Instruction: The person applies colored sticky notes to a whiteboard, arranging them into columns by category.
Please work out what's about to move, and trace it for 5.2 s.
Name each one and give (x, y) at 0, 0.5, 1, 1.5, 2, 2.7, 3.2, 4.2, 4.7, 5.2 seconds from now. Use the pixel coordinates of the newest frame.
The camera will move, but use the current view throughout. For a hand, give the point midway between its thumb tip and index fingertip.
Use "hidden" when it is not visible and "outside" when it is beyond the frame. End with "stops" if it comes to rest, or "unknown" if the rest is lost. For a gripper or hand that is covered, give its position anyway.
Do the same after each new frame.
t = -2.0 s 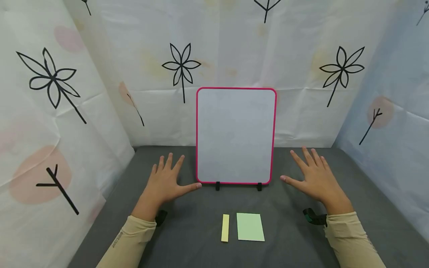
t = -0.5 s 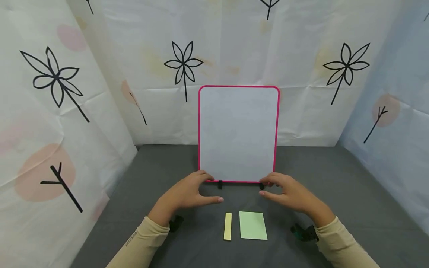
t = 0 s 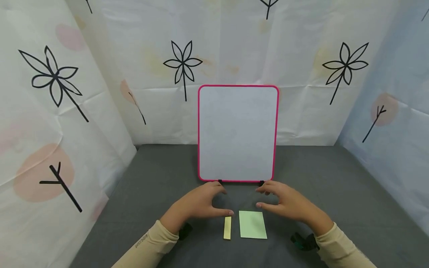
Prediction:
left hand: (228, 205) (239, 218) (246, 225) (247, 230) (245, 232) (245, 232) (244, 233) (244, 229) (243, 225) (243, 223)
right hand: (256, 202) (253, 213) (253, 223) (253, 226) stops

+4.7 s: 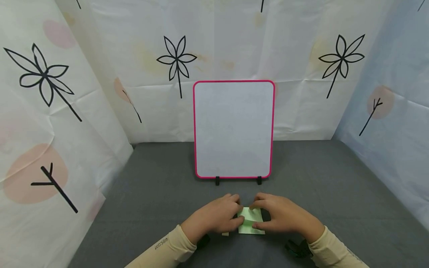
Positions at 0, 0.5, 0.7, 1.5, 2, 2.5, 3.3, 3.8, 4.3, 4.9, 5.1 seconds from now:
green square sticky note: (251, 217) (250, 215) (250, 215) (251, 214) (254, 211) (254, 210) (254, 209) (255, 209) (254, 208) stops
left hand: (240, 222) (241, 220) (242, 216) (250, 217) (250, 225) (248, 229) (243, 232) stops
right hand: (250, 221) (252, 223) (252, 222) (254, 214) (255, 212) (255, 211) (257, 209) (257, 209) (257, 208) (259, 205) (260, 204)

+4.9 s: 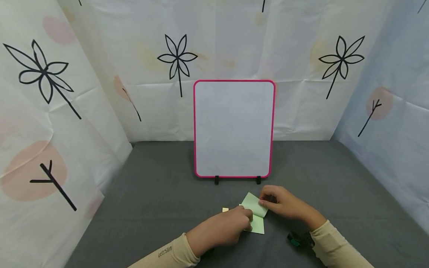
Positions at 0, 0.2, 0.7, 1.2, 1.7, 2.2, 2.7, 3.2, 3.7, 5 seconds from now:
green square sticky note: (255, 205) (255, 205) (257, 201) (266, 192) (272, 178) (273, 172) (269, 162) (264, 154) (261, 146) (259, 134)
right hand: (258, 205) (260, 203) (265, 201) (274, 191) (280, 183) (282, 174) (280, 165) (275, 157) (272, 150) (270, 138)

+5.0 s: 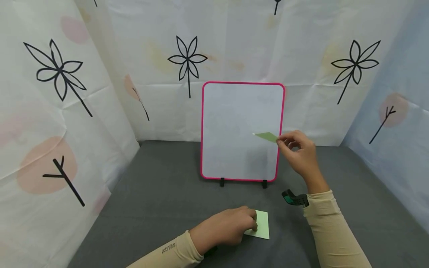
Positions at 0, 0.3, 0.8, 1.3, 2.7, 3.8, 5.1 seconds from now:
green square sticky note: (267, 137) (266, 130) (264, 122) (263, 116) (262, 119) (263, 120) (262, 124)
left hand: (247, 233) (247, 231) (246, 227) (246, 224) (256, 158) (258, 127) unknown
right hand: (278, 142) (278, 136) (275, 129) (273, 122) (270, 125) stops

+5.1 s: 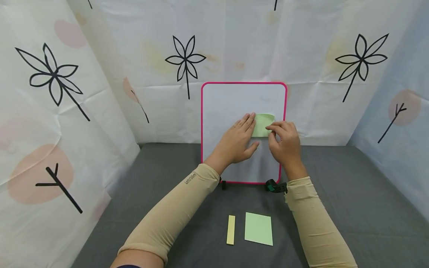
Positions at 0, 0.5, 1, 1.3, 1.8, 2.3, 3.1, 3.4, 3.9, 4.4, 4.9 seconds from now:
right hand: (270, 129) (262, 125) (258, 126) (258, 127) (259, 127) (267, 128) (268, 128) (264, 129) (263, 130) (274, 130) (274, 128)

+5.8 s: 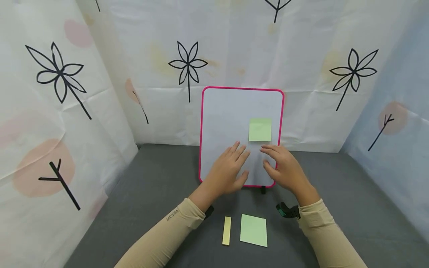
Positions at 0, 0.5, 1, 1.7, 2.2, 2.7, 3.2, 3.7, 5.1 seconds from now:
left hand: (248, 162) (246, 181) (248, 195) (253, 209) (252, 216) (252, 225) (252, 235) (248, 239) (244, 239)
right hand: (262, 156) (258, 175) (261, 189) (260, 200) (261, 210) (260, 223) (260, 233) stops

